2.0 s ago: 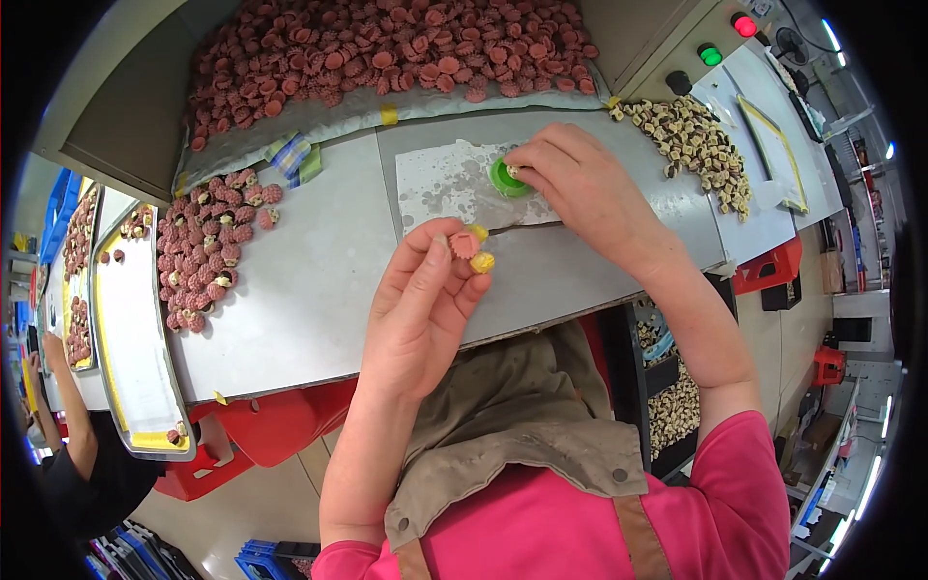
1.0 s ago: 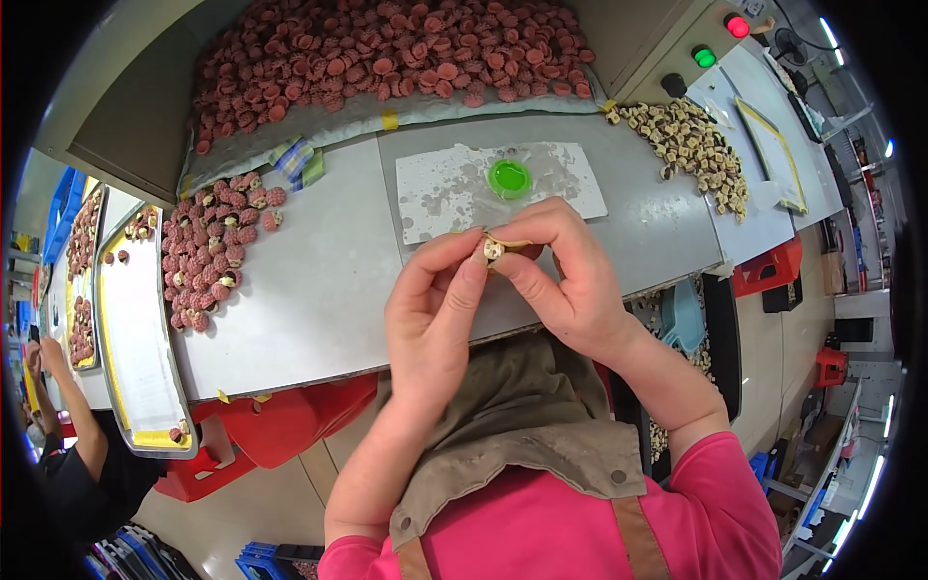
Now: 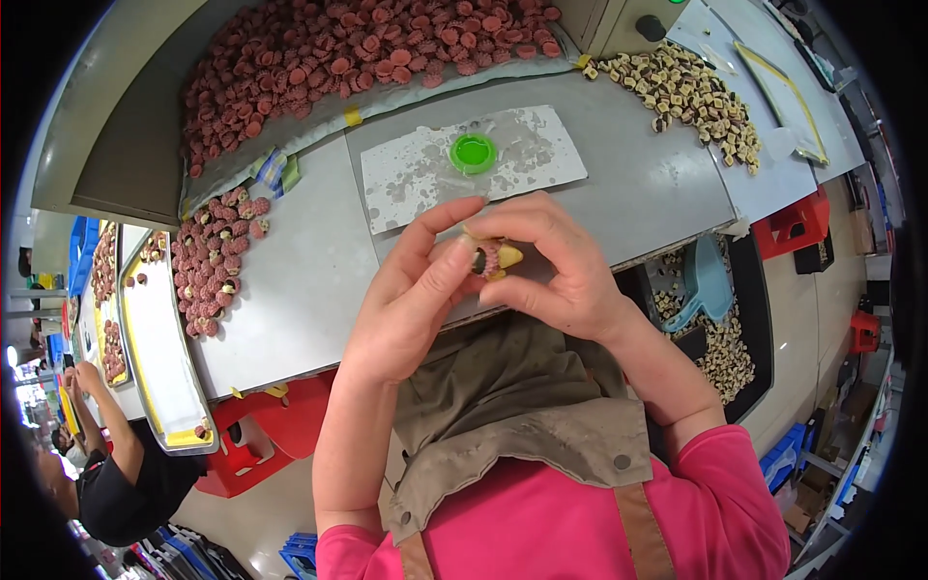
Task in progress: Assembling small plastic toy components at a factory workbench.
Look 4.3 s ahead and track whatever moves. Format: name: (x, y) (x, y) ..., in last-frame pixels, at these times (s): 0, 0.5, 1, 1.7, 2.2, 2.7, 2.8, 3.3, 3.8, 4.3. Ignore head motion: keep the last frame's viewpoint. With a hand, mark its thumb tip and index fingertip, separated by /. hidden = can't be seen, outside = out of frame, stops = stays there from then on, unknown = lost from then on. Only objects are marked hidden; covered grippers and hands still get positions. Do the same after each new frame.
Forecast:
cream and brown toy head: hidden hidden hidden hidden hidden (609, 127) (615, 132) (603, 130) (458, 128) (458, 147)
left hand: (469, 244)/(476, 204) (429, 248)/(435, 208) (132, 283)/(132, 285) (332, 95)/(316, 81) (304, 117)/(288, 103) (393, 217)/(409, 194) (402, 218)/(421, 195) (393, 208)/(416, 179) (401, 211)/(428, 179) (404, 210)/(430, 184)
right hand: (484, 295)/(478, 246) (494, 262)/(486, 226) (663, 124)/(658, 100) (662, 132)/(664, 115) (641, 156)/(632, 134) (618, 138)/(608, 117) (621, 141)/(614, 121) (621, 134)/(609, 120) (480, 132)/(466, 117) (477, 155)/(458, 133)

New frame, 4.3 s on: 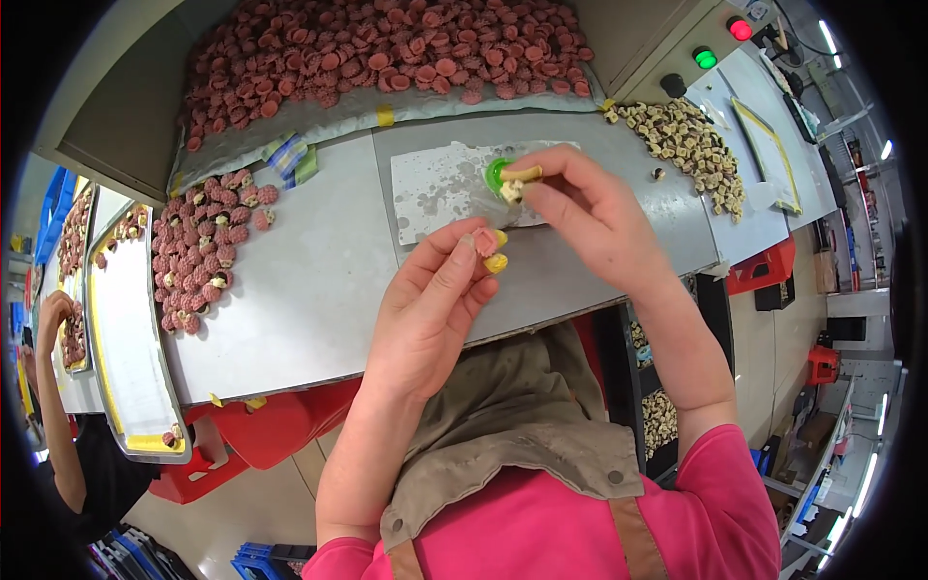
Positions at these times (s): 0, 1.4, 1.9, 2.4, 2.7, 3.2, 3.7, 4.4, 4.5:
pink berry-shaped toy shell: (484, 241) (523, 275) (524, 277) (526, 278) (264, 276) (102, 282) hidden hidden hidden
cream and brown toy head: (512, 190) (532, 279) (534, 290) (515, 278) hidden hidden hidden hidden hidden
left hand: (459, 243)/(476, 219) (505, 273)/(489, 212) (527, 270)/(514, 221) (507, 260)/(509, 228) (506, 267)/(505, 233) (116, 268)/(108, 263) (246, 151)/(243, 136) (379, 82)/(368, 82) (355, 84)/(353, 83)
right hand: (529, 201)/(514, 177) (529, 305)/(508, 267) (531, 316)/(515, 268) (524, 302)/(527, 258) (520, 297)/(518, 260) (643, 179)/(641, 153) (657, 175)/(653, 154) (655, 185)/(658, 167) (652, 185)/(656, 165)

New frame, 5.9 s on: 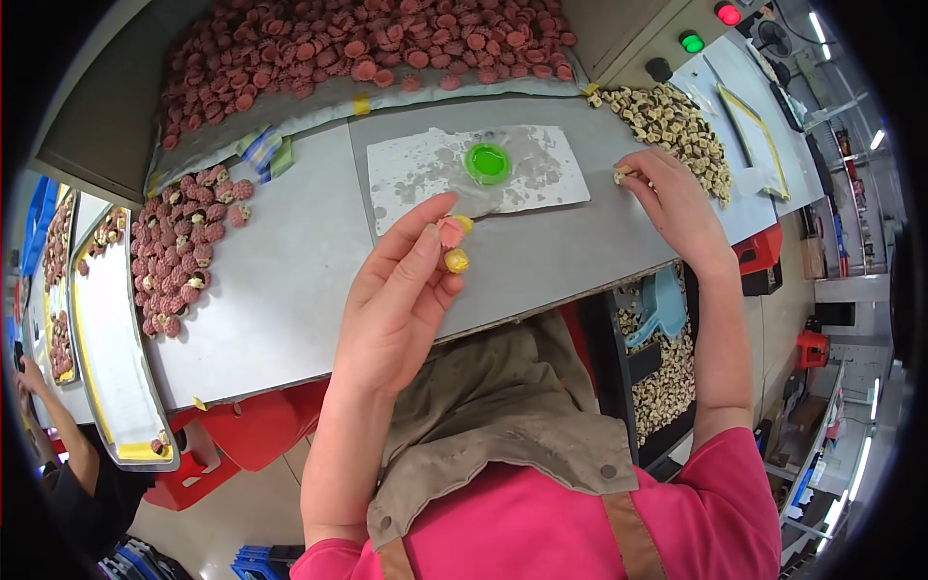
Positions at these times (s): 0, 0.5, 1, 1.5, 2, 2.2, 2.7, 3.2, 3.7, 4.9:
pink berry-shaped toy shell: (450, 232) (447, 232) (443, 228) (449, 233) (484, 265) (492, 274) (507, 276) (504, 275) hidden hidden
cream and brown toy head: (621, 175) (483, 154) (478, 160) (453, 225) (498, 266) (514, 277) (556, 274) (563, 276) (583, 279) hidden
left hand: (426, 240)/(446, 203) (427, 238)/(431, 196) (420, 234)/(435, 205) (420, 234)/(447, 209) (466, 261)/(454, 210) (483, 273)/(467, 204) (497, 266)/(484, 204) (503, 281)/(489, 209) (515, 265)/(508, 217) (119, 322)/(111, 311)
right hand: (632, 180)/(627, 166) (503, 165)/(492, 145) (501, 165)/(491, 147) (490, 223)/(474, 200) (500, 272)/(491, 233) (506, 301)/(491, 258) (516, 305)/(506, 262) (511, 304)/(509, 260) (511, 298)/(520, 251) (490, 211)/(474, 149)

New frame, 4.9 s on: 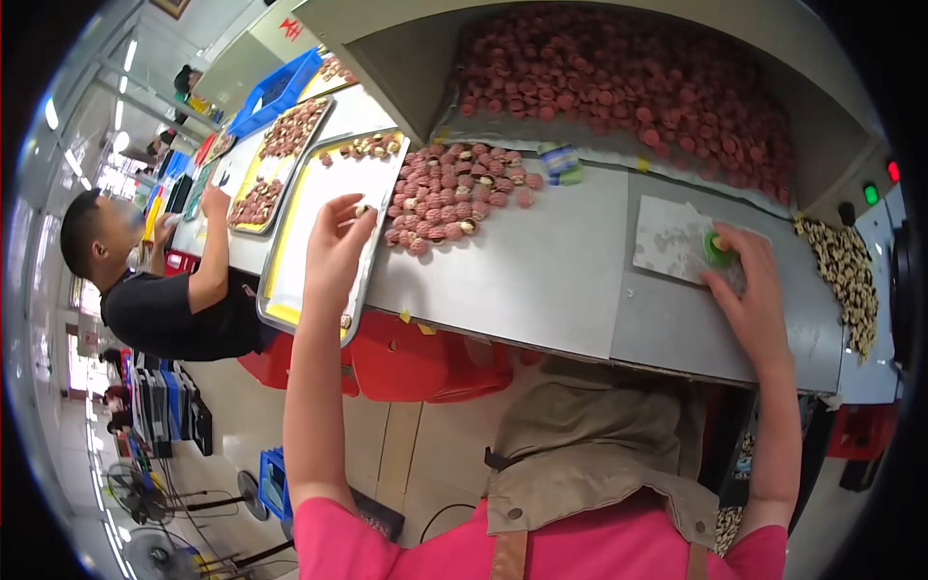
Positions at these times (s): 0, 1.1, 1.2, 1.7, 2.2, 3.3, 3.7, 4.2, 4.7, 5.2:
pink berry-shaped toy shell: hidden hidden hidden hidden (677, 289) (675, 283) (683, 287) (684, 285) (694, 301) (699, 329)
cream and brown toy head: hidden hidden hidden (794, 284) (792, 297) (722, 261) (727, 264) (694, 285) (704, 305) (704, 337)
stained white paper sheet: (699, 246) (706, 271) stops
left hand: (373, 215)/(363, 204) (665, 152)/(664, 133) (664, 155)/(662, 138) (640, 162)/(630, 143) (681, 294)/(683, 272) (660, 275)/(674, 259) (672, 284)/(682, 267) (672, 281)/(685, 272) (685, 309)/(689, 273) (691, 328)/(695, 269)
right hand: (711, 284)/(718, 232) (805, 234)/(810, 222) (805, 236)/(810, 224) (798, 297)/(799, 284) (792, 306)/(799, 291) (727, 269)/(728, 253) (736, 272)/(733, 257) (704, 298)/(703, 280) (708, 317)/(712, 284) (705, 348)/(693, 312)

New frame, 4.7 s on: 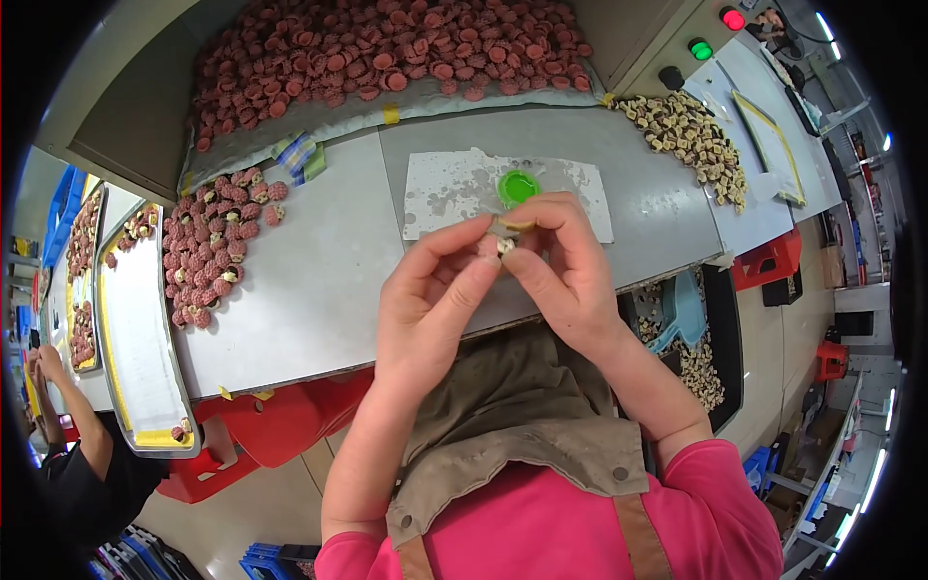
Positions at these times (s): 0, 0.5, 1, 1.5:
pink berry-shaped toy shell: (490, 248) (509, 276) (506, 272) (502, 267)
cream and brown toy head: (506, 246) (521, 282) (505, 274) (490, 265)
left hand: (481, 262)/(472, 217) (498, 282)/(481, 208) (508, 263)/(504, 220) (477, 247)/(487, 221)
right hand: (515, 258)/(506, 218) (525, 298)/(495, 260) (523, 301)/(511, 254) (504, 290)/(504, 246)

